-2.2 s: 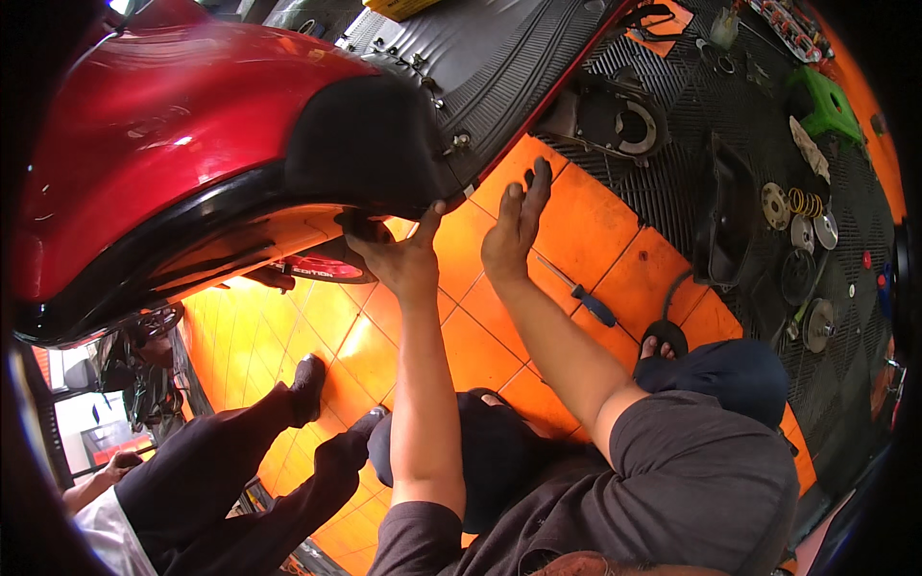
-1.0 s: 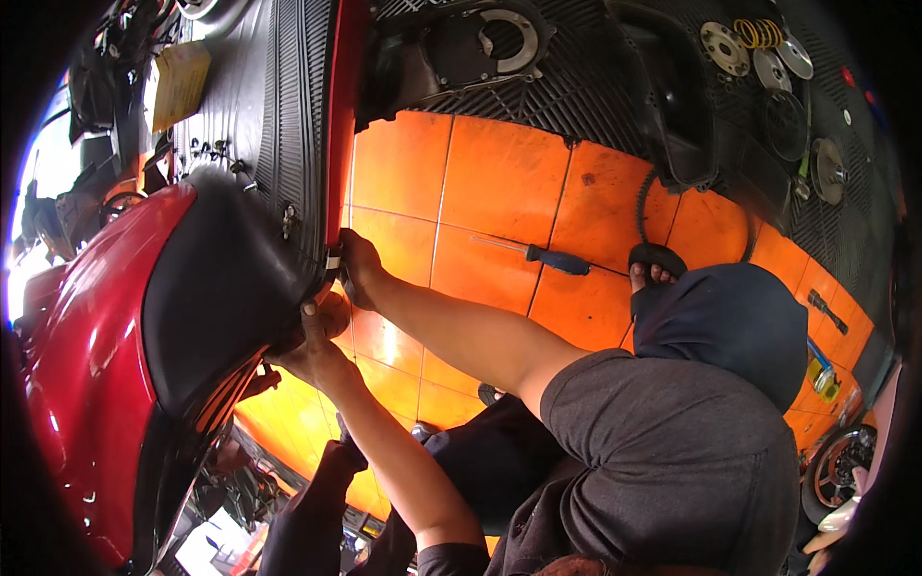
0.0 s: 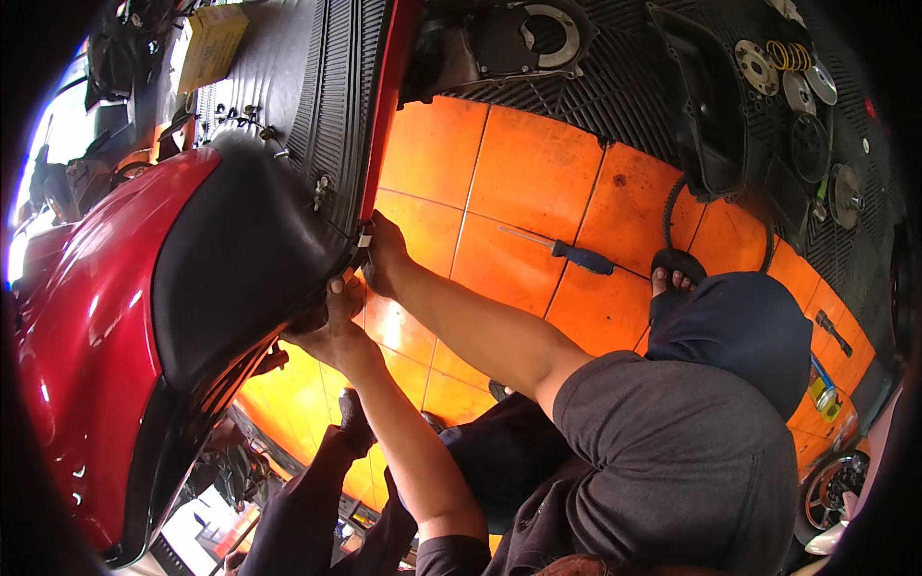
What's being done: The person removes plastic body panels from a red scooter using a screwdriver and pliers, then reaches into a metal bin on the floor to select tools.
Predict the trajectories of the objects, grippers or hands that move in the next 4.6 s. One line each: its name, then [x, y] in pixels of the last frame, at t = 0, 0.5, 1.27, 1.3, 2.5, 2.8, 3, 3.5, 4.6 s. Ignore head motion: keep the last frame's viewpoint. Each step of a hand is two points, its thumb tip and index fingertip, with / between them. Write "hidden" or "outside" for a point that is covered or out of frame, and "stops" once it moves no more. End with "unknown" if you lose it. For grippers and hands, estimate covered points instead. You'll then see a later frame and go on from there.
left hand: [331, 280]/[281, 291] [346, 272]/[283, 290] [342, 274]/[287, 290] [342, 275]/[285, 290] [348, 269]/[293, 280] [341, 286]/[287, 272] [336, 294]/[294, 276] [326, 306]/[299, 284] [313, 334]/[280, 307]
right hand: [365, 210]/[349, 217] [370, 194]/[347, 198] [366, 224]/[359, 208] [366, 223]/[358, 207] [351, 182]/[320, 180] [356, 152]/[327, 153] [413, 162]/[391, 173] [452, 146]/[439, 147] unknown

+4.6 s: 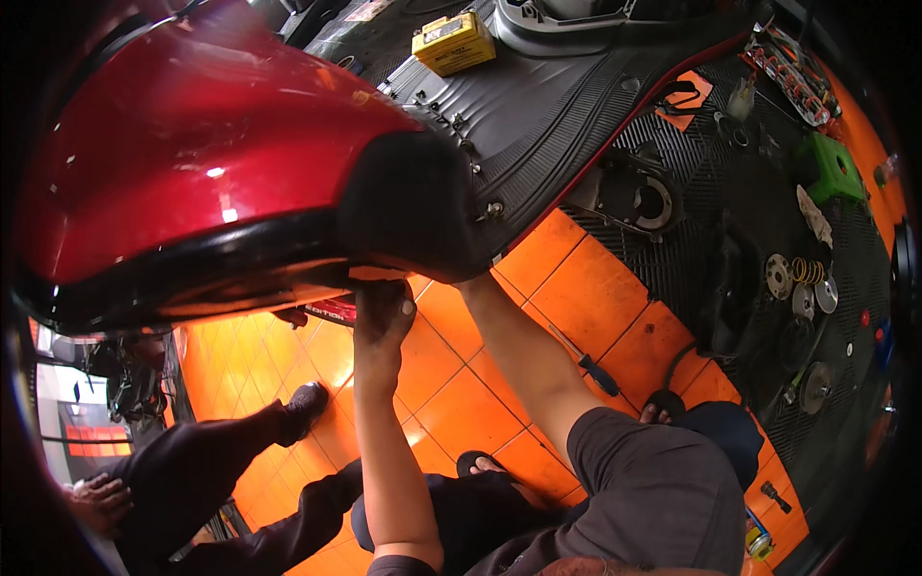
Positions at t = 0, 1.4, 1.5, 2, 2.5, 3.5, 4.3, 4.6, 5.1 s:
blue-handled screwdriver: [594, 370] [594, 370] [594, 370] [594, 370] [594, 370] [519, 133] [594, 254] hidden hidden
left hand: [414, 302]/[385, 267] [247, 332]/[265, 265] [236, 337]/[255, 267] [184, 348]/[200, 262] [310, 328]/[316, 295] [38, 260]/[48, 225] [80, 231]/[88, 221] [90, 257]/[100, 233] [244, 514]/[275, 495]

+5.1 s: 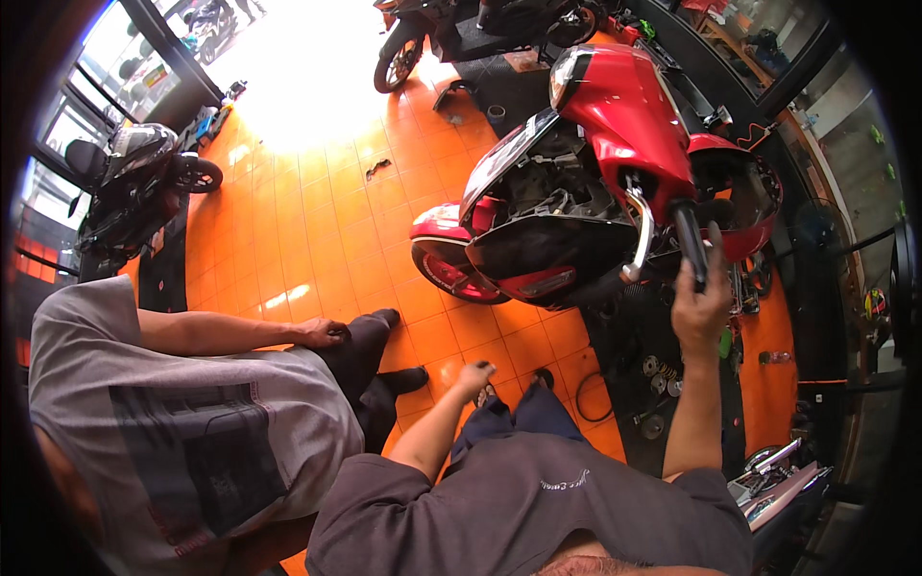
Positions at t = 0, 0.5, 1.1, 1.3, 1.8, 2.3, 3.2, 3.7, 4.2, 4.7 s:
blue-handled screwdriver: [696, 307] [740, 287] [641, 249] [608, 239] [532, 219] hidden hidden hidden hidden hidden
red scooter handlebar with headlight: [622, 115] [635, 145] [635, 125] stops
left hand: [489, 364]/[481, 362] [443, 250]/[444, 257] [463, 221]/[462, 230] [499, 247]/[513, 229] [499, 293]/[521, 284] [501, 240]/[507, 259] [504, 237]/[513, 261] [391, 198]/[392, 208] [387, 178]/[392, 186] [414, 208]/[413, 218]
right hand: [687, 259]/[711, 224] [733, 304]/[742, 283] [731, 366]/[734, 374] [619, 326]/[630, 328] [531, 224]/[541, 230] [529, 232]/[539, 238] [531, 232]/[538, 241] [533, 244]/[535, 252] [543, 243]/[537, 241] [419, 211]/[424, 221]

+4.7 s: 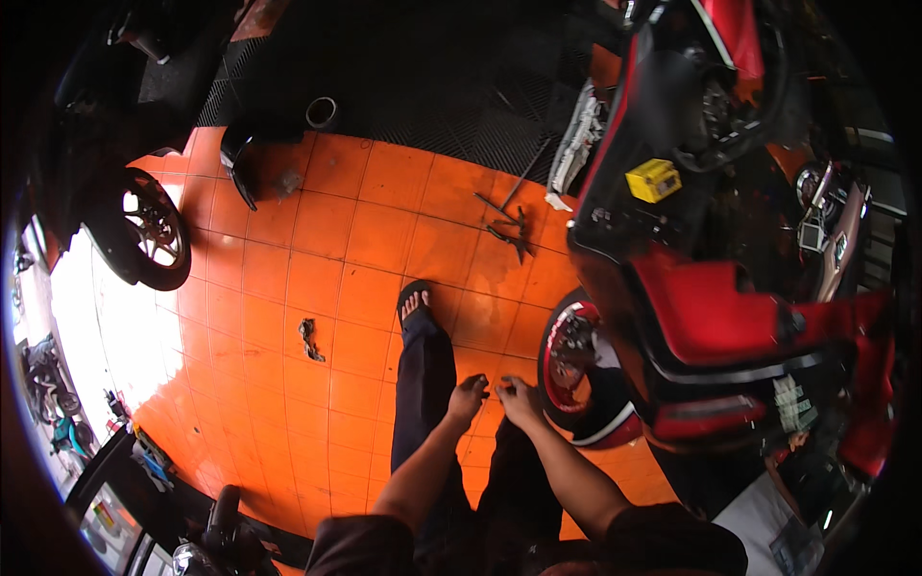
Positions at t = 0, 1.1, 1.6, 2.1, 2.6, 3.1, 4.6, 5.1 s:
metal T-handle socket wrench: [519, 186] [507, 192] [479, 304] [648, 546] [697, 500] [688, 490] [725, 502] [721, 501]
left hand: [482, 380]/[484, 379] [434, 354]/[444, 362] [427, 352]/[453, 358] [673, 499]/[672, 485] [725, 432]/[732, 418] [716, 430]/[724, 404] [720, 495]/[709, 495] [721, 489]/[710, 488]
right hand: [499, 382]/[507, 374] [479, 224]/[484, 212] [489, 332]/[494, 331] [586, 573]/[601, 564] [662, 539]/[675, 527] [651, 526]/[653, 512] [689, 544]/[680, 536] [677, 542]/[713, 544]

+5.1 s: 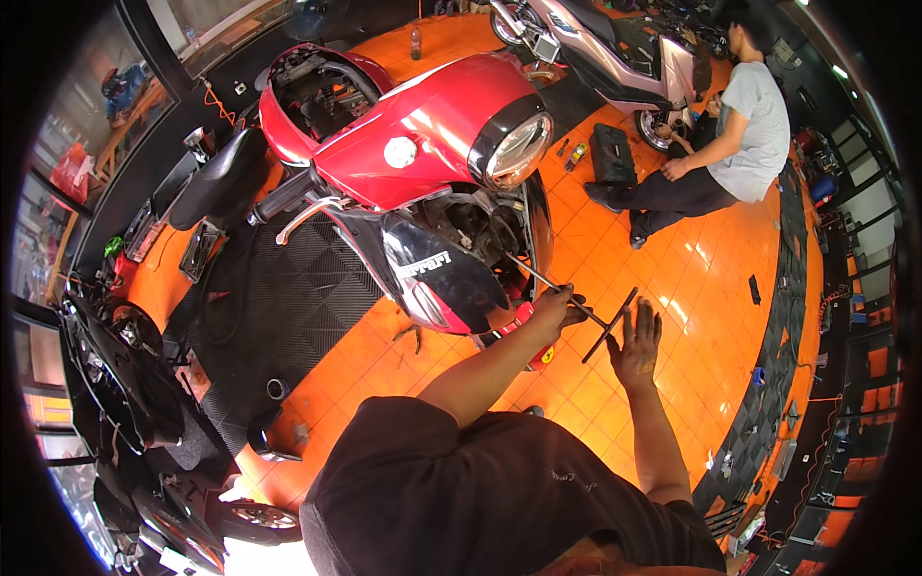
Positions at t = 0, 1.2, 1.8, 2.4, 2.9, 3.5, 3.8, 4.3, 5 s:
metal T-handle socket wrench: [562, 295] [559, 290] [568, 321] [536, 397] [427, 363] [402, 354] stops
left hand: [570, 285]/[573, 292] [597, 312]/[606, 322] [545, 350]/[539, 352] [441, 445]/[442, 446] [408, 397]/[411, 400] [388, 384]/[397, 385] [388, 380]/[397, 381] [386, 379]/[396, 380] [371, 373]/[388, 370]
right hand: [611, 336]/[626, 304] [602, 310]/[602, 311] [617, 337]/[606, 337] [549, 401]/[557, 400] [449, 388]/[441, 374] [413, 271]/[415, 268] [422, 266]/[426, 264] [426, 284]/[427, 288] [394, 336]/[397, 333]

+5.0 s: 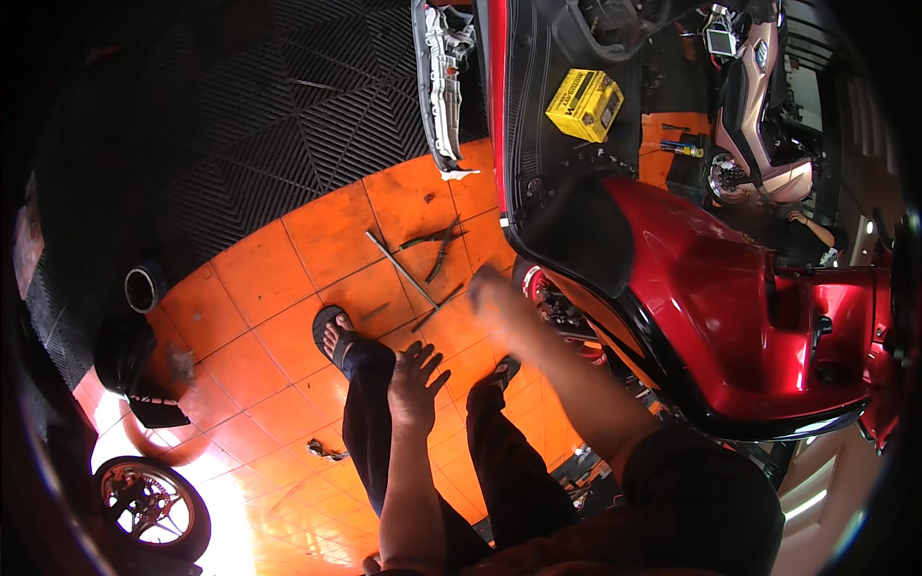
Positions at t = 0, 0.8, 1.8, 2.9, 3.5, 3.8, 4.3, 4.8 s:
blue-handled screwdriver: hidden hidden [640, 545] [757, 498] [804, 433] [812, 408] [811, 408] [801, 408]
left hand: [402, 356]/[425, 346] [425, 362]/[433, 353] [635, 513]/[634, 503] [788, 475]/[788, 466] [837, 363]/[836, 349] [836, 335]/[833, 310] [832, 337]/[837, 322] [830, 337]/[836, 320]
right hand: [482, 298]/[483, 289] [591, 142]/[591, 144] [646, 547]/[640, 537] [742, 511]/[757, 492] [796, 448]/[800, 424] [807, 422]/[804, 402] [804, 424]/[810, 395] [803, 403]/[796, 413]

